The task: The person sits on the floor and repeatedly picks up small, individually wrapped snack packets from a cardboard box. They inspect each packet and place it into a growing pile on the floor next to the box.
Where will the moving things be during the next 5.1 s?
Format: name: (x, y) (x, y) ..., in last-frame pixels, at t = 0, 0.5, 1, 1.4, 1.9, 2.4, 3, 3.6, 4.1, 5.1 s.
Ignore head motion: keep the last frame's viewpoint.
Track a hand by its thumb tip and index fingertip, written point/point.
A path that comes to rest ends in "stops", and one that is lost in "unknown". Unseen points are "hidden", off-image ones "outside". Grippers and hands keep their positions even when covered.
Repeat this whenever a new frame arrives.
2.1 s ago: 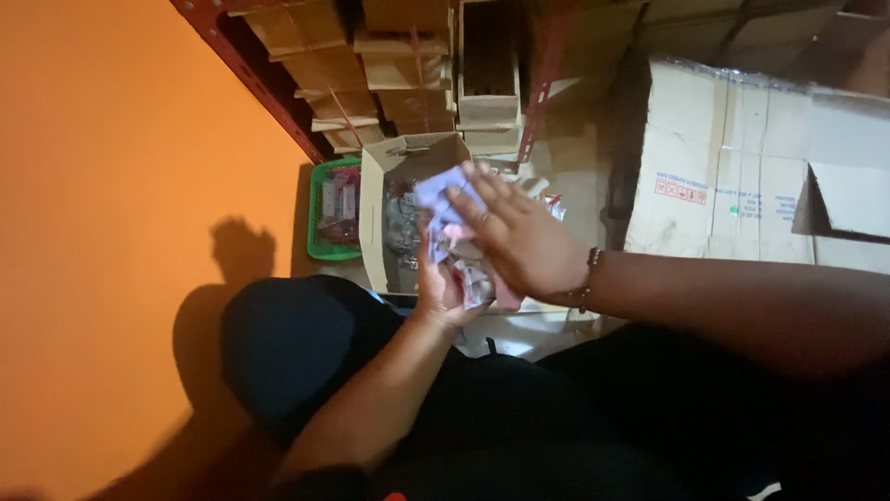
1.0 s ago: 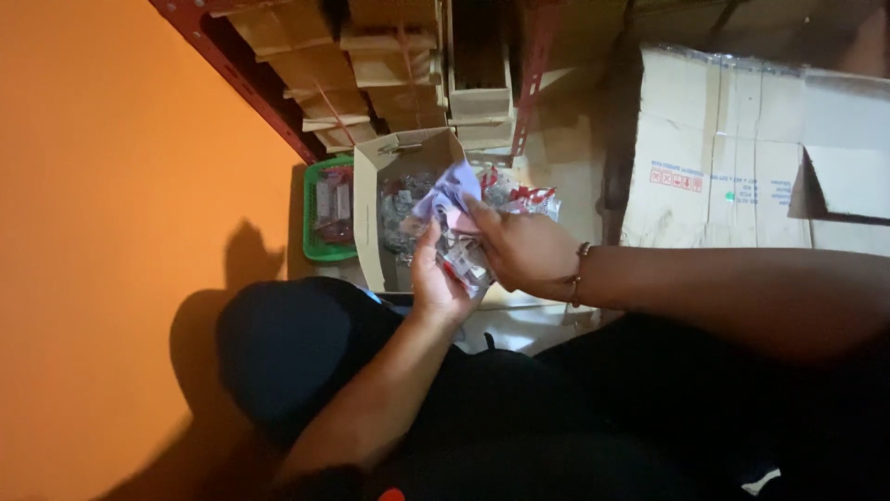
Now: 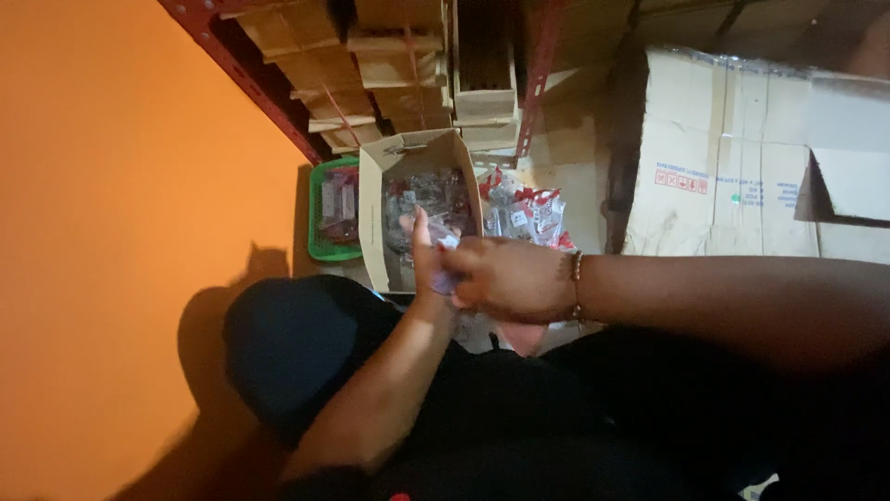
pink and purple cloth: (494, 306) (560, 246) (601, 220) (555, 251) (531, 258) (544, 267) (546, 265) (545, 225) (456, 230) (547, 188)
clear and red plastic packet: (442, 237) (489, 233) (511, 226) (522, 223) (511, 215) (517, 223) (512, 222) (512, 222) hidden hidden
clear and red plastic packet: hidden hidden hidden hidden hidden hidden hidden (445, 193) (422, 155) (474, 234)
left hand: (414, 212)/(439, 226) (480, 227)/(478, 223) (462, 207)/(466, 217) (480, 272)/(464, 280) (466, 265)/(458, 268) (465, 257)/(450, 247) (444, 245)/(444, 253) (439, 194)/(435, 187) (419, 160)/(409, 151) (471, 239)/(471, 220)
right hand: (472, 292)/(476, 290) (514, 246)/(527, 238) (571, 190)/(585, 196) (542, 253)/(541, 258) (527, 230)/(531, 228) (523, 231)/(543, 230) (524, 222)/(547, 226) (555, 167)/(555, 189) (430, 190)/(442, 182) (558, 141)/(545, 126)

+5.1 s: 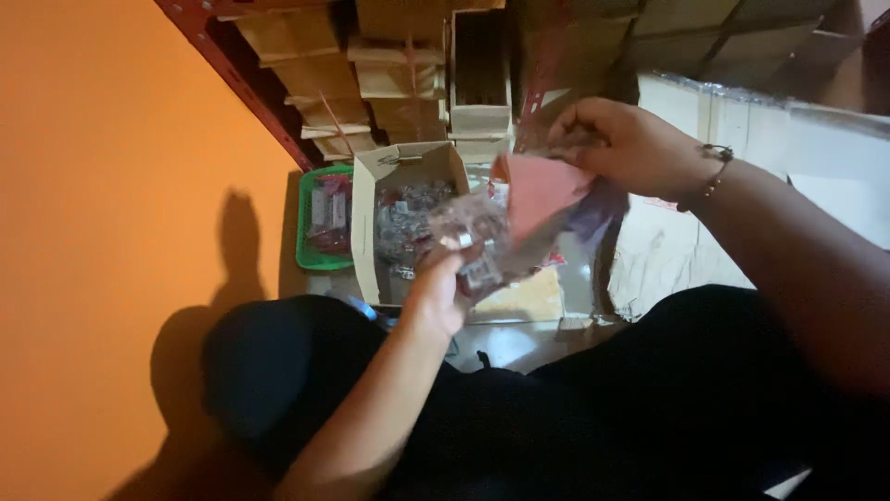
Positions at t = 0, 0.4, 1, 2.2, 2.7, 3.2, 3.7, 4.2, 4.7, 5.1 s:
pink and purple cloth: (556, 199) (514, 186) (517, 256) (482, 245) (521, 212) (527, 249) (522, 228) (459, 268) (471, 221) (459, 270)
clear and red plastic packet: (476, 244) (504, 265) (481, 242) hidden (511, 258) (488, 208) (485, 213) (476, 217) (464, 271) (463, 216)
left hand: (474, 248)/(473, 229) (487, 267)/(485, 239) (454, 246)/(479, 238) (427, 239)/(495, 235) (517, 270)/(500, 247) (486, 247)/(485, 226) (462, 235)/(470, 222) (446, 242)/(475, 228) (414, 234)/(475, 224) (431, 250)/(466, 244)
right hand: (570, 153)/(556, 137) (557, 153)/(550, 123) (547, 247)/(508, 236) (495, 307)/(455, 254) (519, 195)/(516, 192) (493, 253)/(497, 230) (498, 237)/(515, 230) (500, 295)/(445, 271) (498, 280)/(457, 208) (502, 299)/(463, 271)

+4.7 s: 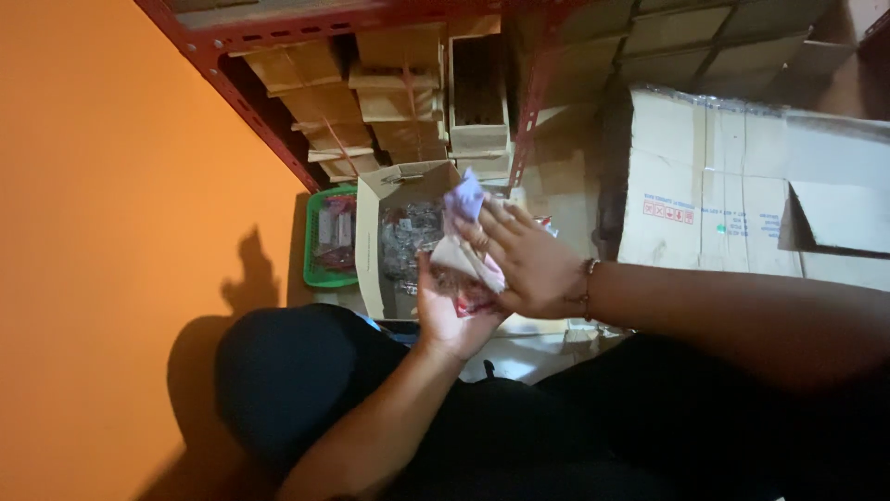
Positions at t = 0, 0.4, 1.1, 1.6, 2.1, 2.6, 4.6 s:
pink and purple cloth: (469, 237) (456, 283) (469, 228) (465, 286) (507, 260) (506, 223) (570, 250)
clear and red plastic packet: (466, 285) (467, 231) (468, 275) (479, 241) (519, 301) (519, 295) (549, 216)
left hand: (417, 251)/(475, 240) (433, 266)/(467, 259) (450, 248)/(474, 241) (475, 275)/(486, 260) (473, 249)/(497, 254) (513, 267)/(504, 255) (498, 292)/(490, 270)
right hand: (497, 293)/(454, 224) (497, 310)/(461, 284) (494, 277)/(490, 224) (485, 287)/(497, 282) (490, 242)/(502, 241) (508, 208)/(520, 212) (555, 241)/(549, 234)

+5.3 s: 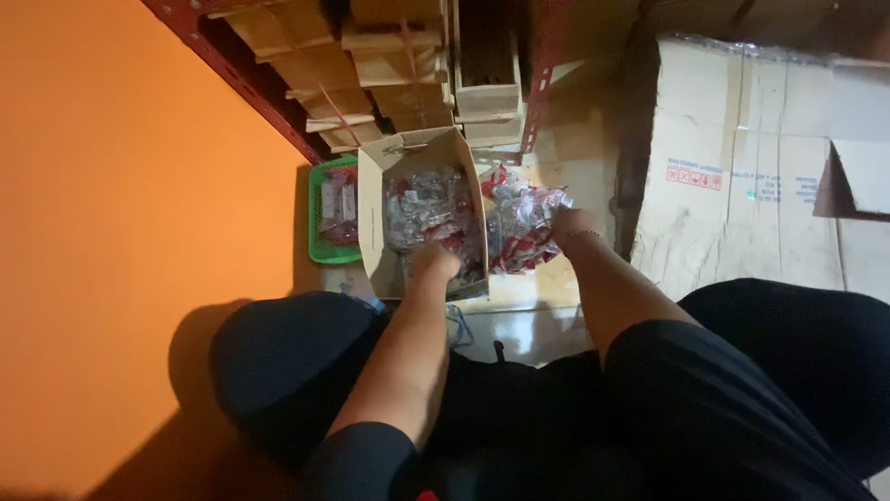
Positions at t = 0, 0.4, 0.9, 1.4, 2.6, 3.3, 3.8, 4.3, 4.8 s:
pink and purple cloth: (560, 234) (576, 223) (581, 212) (578, 209) (495, 173) (450, 94) (344, 184) (454, 206) (482, 190)
clear and red plastic packet: hidden hidden hidden hidden (436, 214) (424, 172) (360, 121) (462, 240) (483, 242)
left hand: (447, 247)/(443, 245) (433, 244)/(426, 241) (430, 214)/(422, 214) (418, 214)/(417, 216) (388, 182)/(403, 179) (373, 135)/(427, 123) (328, 139)/(371, 158) (383, 181)/(460, 178) (409, 209)/(483, 200)
right hand: (556, 228)/(564, 219) (583, 189)/(595, 197) (584, 178)/(605, 193) (576, 172)/(584, 201) (433, 168)/(445, 170) (423, 87)/(427, 24) (340, 210)/(320, 184) (453, 214)/(418, 171) (498, 225)/(479, 183)

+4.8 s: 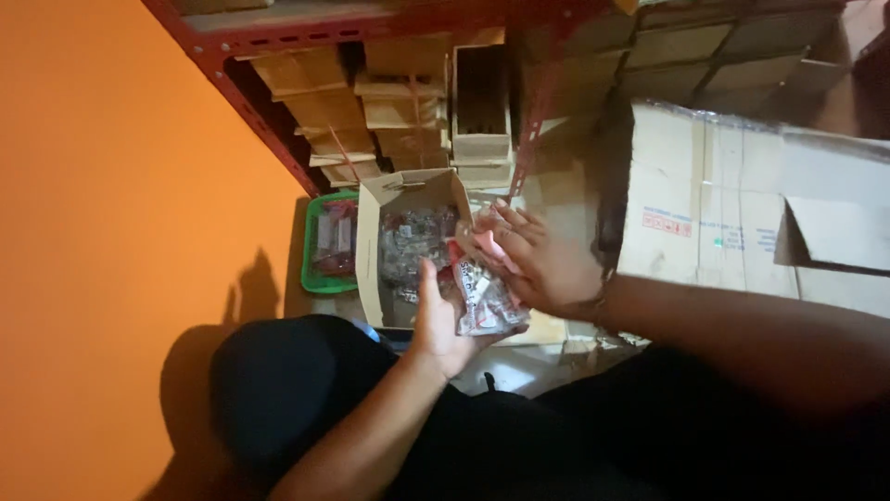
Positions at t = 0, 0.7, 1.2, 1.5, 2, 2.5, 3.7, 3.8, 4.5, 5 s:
pink and purple cloth: (487, 245) (476, 249) (458, 270) (444, 287) (437, 259) (502, 189) (469, 256) (468, 263) (458, 251) (519, 229)
clear and red plastic packet: (483, 292) (486, 299) (445, 257) (467, 293) (461, 233) (470, 249) (443, 240) (446, 246) (465, 280) (457, 240)
left hand: (416, 258)/(483, 254) (428, 251)/(494, 253) (393, 252)/(439, 247) (415, 252)/(460, 256) (405, 224)/(453, 228) (468, 240)/(479, 241) (412, 226)/(460, 218) (420, 230)/(468, 223) (448, 250)/(478, 256) (430, 232)/(465, 230)
right hand: (500, 277)/(485, 239) (490, 270)/(479, 233) (459, 333)/(425, 300) (482, 311)/(449, 292) (477, 277)/(447, 258) (501, 207)/(504, 177) (471, 295)/(461, 258) (473, 302)/(458, 268) (494, 275)/(445, 254) (503, 257)/(528, 266)

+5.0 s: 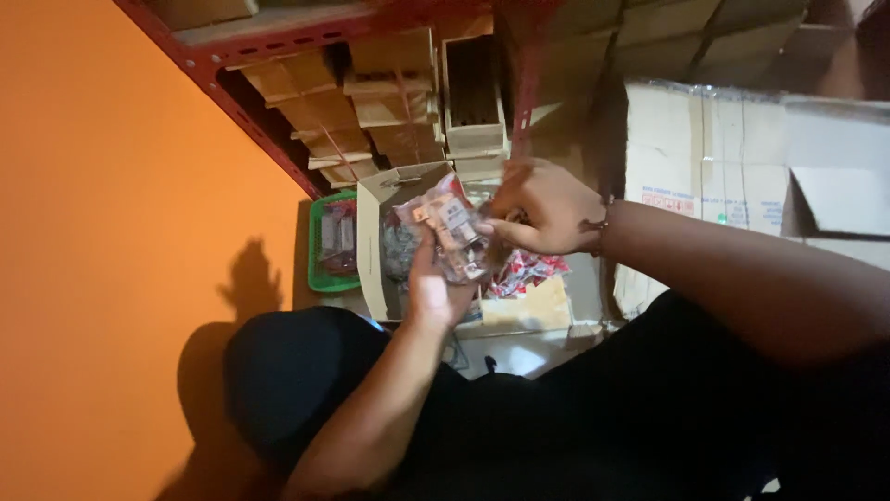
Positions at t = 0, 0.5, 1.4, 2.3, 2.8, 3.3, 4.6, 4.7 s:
pink and purple cloth: (509, 212) (541, 278) (550, 262) (557, 266) (566, 254) (586, 233) (476, 218) (509, 207)
clear and red plastic packet: (451, 228) (481, 240) (515, 236) (522, 240) (522, 240) (522, 240) hidden hidden
clear and red plastic packet: hidden hidden hidden hidden hidden (400, 276) (490, 278) (490, 275)
left hand: (425, 222)/(460, 218) (477, 242)/(482, 249) (448, 296)/(441, 296) (422, 284)/(422, 288) (429, 281)/(425, 290) (424, 264)/(424, 271) (470, 267)/(474, 260) (473, 264)/(473, 262)
right hand: (494, 240)/(521, 249) (508, 266)/(521, 269) (540, 254)/(538, 253) (549, 244)/(554, 222) (556, 244)/(578, 220) (626, 222)/(621, 234) (480, 259)/(479, 239) (502, 234)/(501, 233)

